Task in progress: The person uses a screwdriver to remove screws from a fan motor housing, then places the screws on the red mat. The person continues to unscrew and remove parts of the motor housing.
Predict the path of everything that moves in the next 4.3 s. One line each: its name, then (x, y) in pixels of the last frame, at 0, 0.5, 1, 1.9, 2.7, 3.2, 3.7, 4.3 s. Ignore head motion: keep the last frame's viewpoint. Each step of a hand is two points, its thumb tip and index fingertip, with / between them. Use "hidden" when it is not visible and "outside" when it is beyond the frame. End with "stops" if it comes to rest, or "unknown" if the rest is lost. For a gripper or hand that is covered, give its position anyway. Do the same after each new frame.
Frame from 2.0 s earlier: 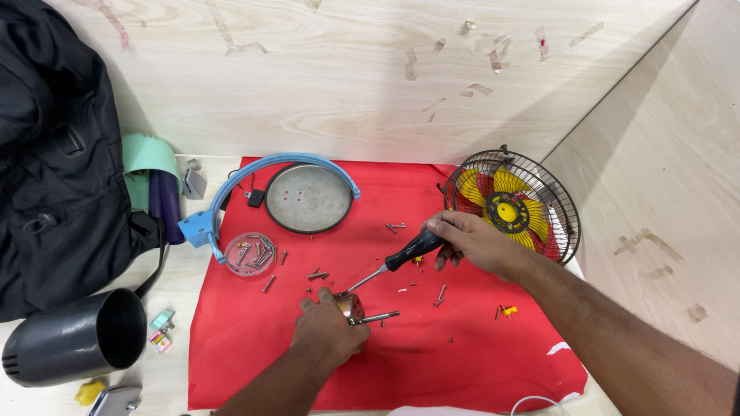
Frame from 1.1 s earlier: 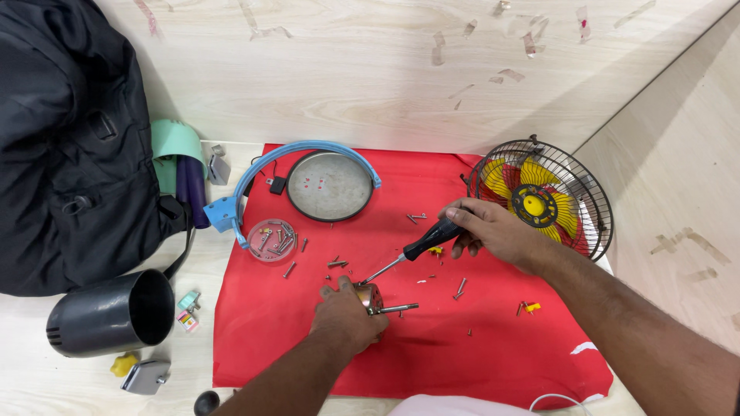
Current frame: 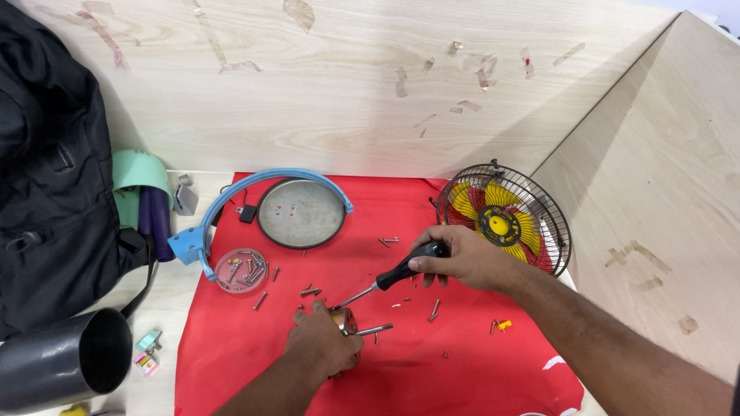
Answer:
right hand: (411, 264)/(412, 262) (422, 268)/(415, 252) (414, 279)/(412, 257) (414, 275)/(405, 251) (422, 269)/(404, 249) (421, 265)/(402, 248) (419, 267)/(403, 248) (414, 264)/(419, 271)

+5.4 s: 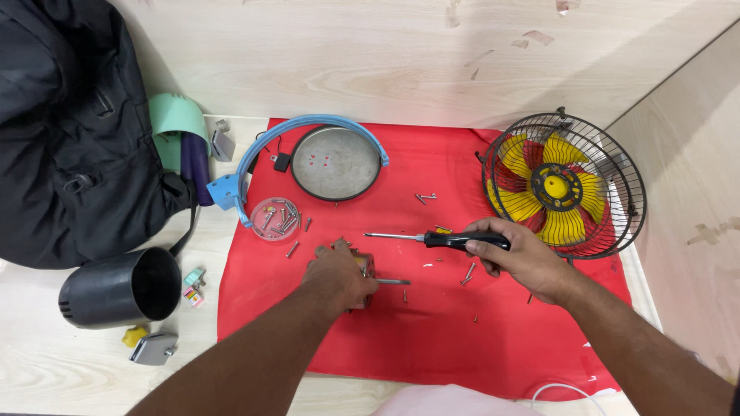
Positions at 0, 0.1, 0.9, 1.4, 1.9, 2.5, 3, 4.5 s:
black-handled screwdriver: (437, 239) (438, 237) (417, 245) (415, 247) (412, 242) (413, 239) (411, 239) (418, 233)
metal fan motor with shaft: (361, 273) (361, 265) (352, 263) stops
left hand: (372, 290)/(338, 247) (371, 288)/(342, 249) (357, 286)/(325, 243) (356, 286)/(328, 246) (356, 287)/(326, 246) (359, 284)/(328, 241) stops
right hand: (471, 247)/(465, 245) (469, 249)/(466, 243) (446, 255)/(442, 241) (443, 258)/(440, 243) (444, 256)/(439, 236) (445, 254)/(440, 232) (444, 254)/(440, 231) (443, 231)/(444, 227)

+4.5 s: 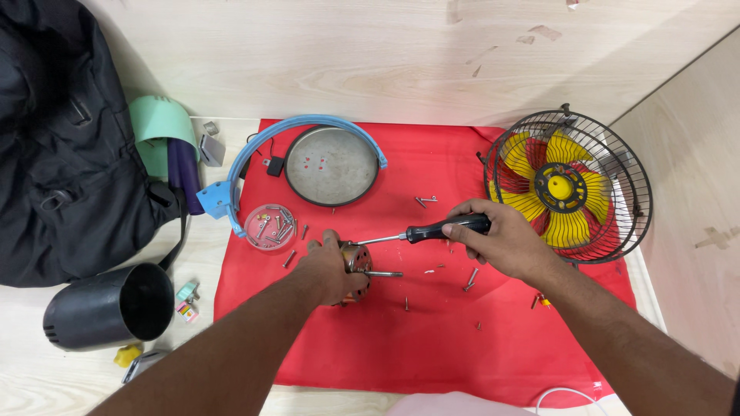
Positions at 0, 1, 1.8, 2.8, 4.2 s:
right hand: (446, 231)/(447, 226) (453, 242)/(452, 231) (454, 245)/(451, 233) (455, 253)/(456, 229) (450, 231)/(445, 212)

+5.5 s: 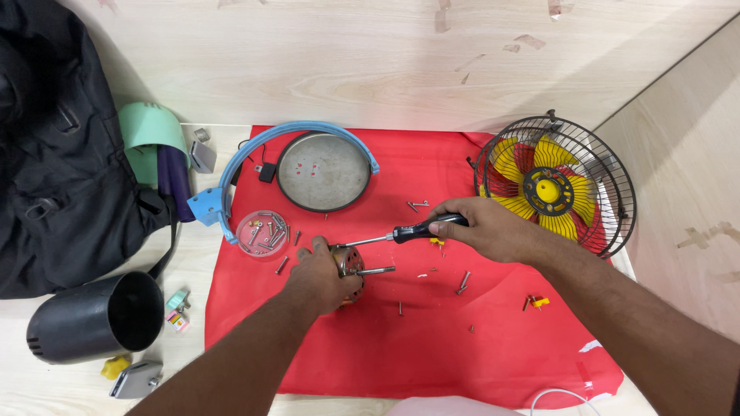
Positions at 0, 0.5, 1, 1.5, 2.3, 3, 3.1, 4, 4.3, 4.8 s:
black-handled screwdriver: (406, 233) (425, 234) (426, 253) (409, 251) stops
long silver screw: (412, 207) (412, 207) (412, 207) (412, 207) (412, 207) (412, 207) (412, 207) (400, 201) (399, 210) (396, 226)
long silver screw: (421, 203) (421, 203) (421, 203) (421, 203) (414, 204) (412, 200) (411, 198) (449, 212) (464, 218) (464, 218)
left hand: (357, 287)/(322, 251) (353, 273)/(304, 238) (357, 275)/(312, 242) (362, 292)/(327, 251) (361, 293)/(325, 252) (367, 301)/(325, 246) (365, 302)/(326, 247) (364, 303)/(324, 247) (366, 306)/(324, 247) (374, 310)/(325, 247)
right hand: (431, 230)/(429, 227) (464, 235)/(459, 241) (460, 269)/(460, 246) (438, 214)/(437, 207) (426, 204)/(421, 202) (424, 204)/(421, 204) (420, 198)/(415, 201) (404, 210)/(409, 201) (403, 209)/(400, 204) (384, 234)/(383, 229)

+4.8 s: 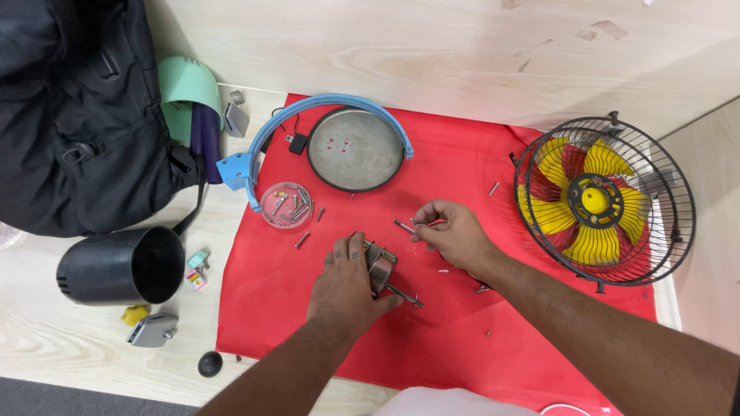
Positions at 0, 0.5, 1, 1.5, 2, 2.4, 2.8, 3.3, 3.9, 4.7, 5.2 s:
metal fan motor with shaft: (378, 268) (377, 267) (381, 268) (378, 247) (384, 249) hidden hidden hidden hidden (384, 262) (379, 262)
long silver screw: (432, 223) (400, 249) (432, 247) (430, 252) (430, 249) (422, 242) (403, 245) (404, 243) (409, 252) (407, 247) (399, 246)
left hand: (398, 306)/(355, 234) (395, 271)/(363, 239) (393, 307)/(344, 237) (391, 284)/(350, 245) (401, 264)/(364, 235) (405, 241)/(400, 233) (399, 238)/(397, 236) (403, 237)/(399, 233) (405, 238)/(401, 239) (373, 234)/(367, 231) (377, 236)/(373, 233)
right hand: (418, 228)/(417, 223) (411, 245)/(410, 240) (442, 244)/(441, 237) (440, 245)/(439, 237) (440, 240)/(441, 233) (431, 234)/(431, 227) (414, 238)/(407, 232) (416, 233)/(406, 239) (420, 230)/(413, 236) (417, 247)/(413, 242) (410, 248)/(405, 241)

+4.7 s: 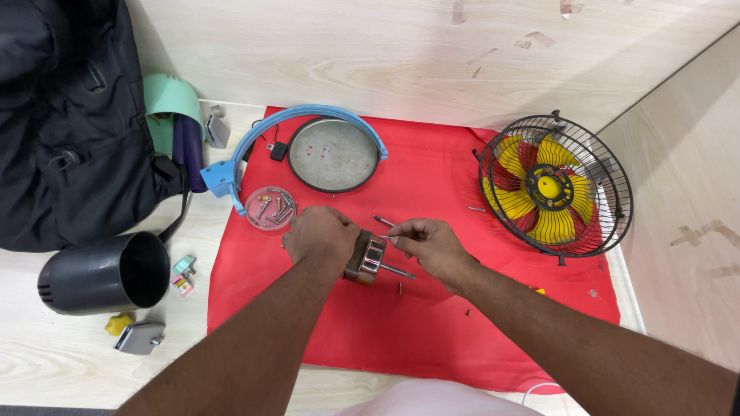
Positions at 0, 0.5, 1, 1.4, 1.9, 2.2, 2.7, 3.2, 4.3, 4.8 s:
black-handled screwdriver: (419, 237) (419, 237) (419, 237) (419, 237) (419, 237) (419, 237) (419, 237) (419, 237) (437, 241) (435, 239)
long silver screw: (386, 237) (378, 238) (376, 240) (371, 238) hidden hidden hidden hidden hidden hidden
left hand: (352, 230)/(347, 228) (356, 233)/(352, 231) (357, 231)/(349, 231) (372, 252)/(352, 236) (371, 245)/(352, 232) (368, 233)/(348, 229) (364, 239)/(344, 228) (375, 267)/(346, 231) (371, 254)/(346, 227) (377, 256)/(346, 225)
right hand: (394, 241)/(390, 237) (387, 242)/(383, 238) (383, 244)/(378, 242) (381, 240)/(377, 237) (397, 233)/(388, 225) (401, 239)/(396, 233) (365, 280)/(369, 235) (388, 272)/(385, 227) (465, 258)/(453, 235) (463, 254)/(453, 233)

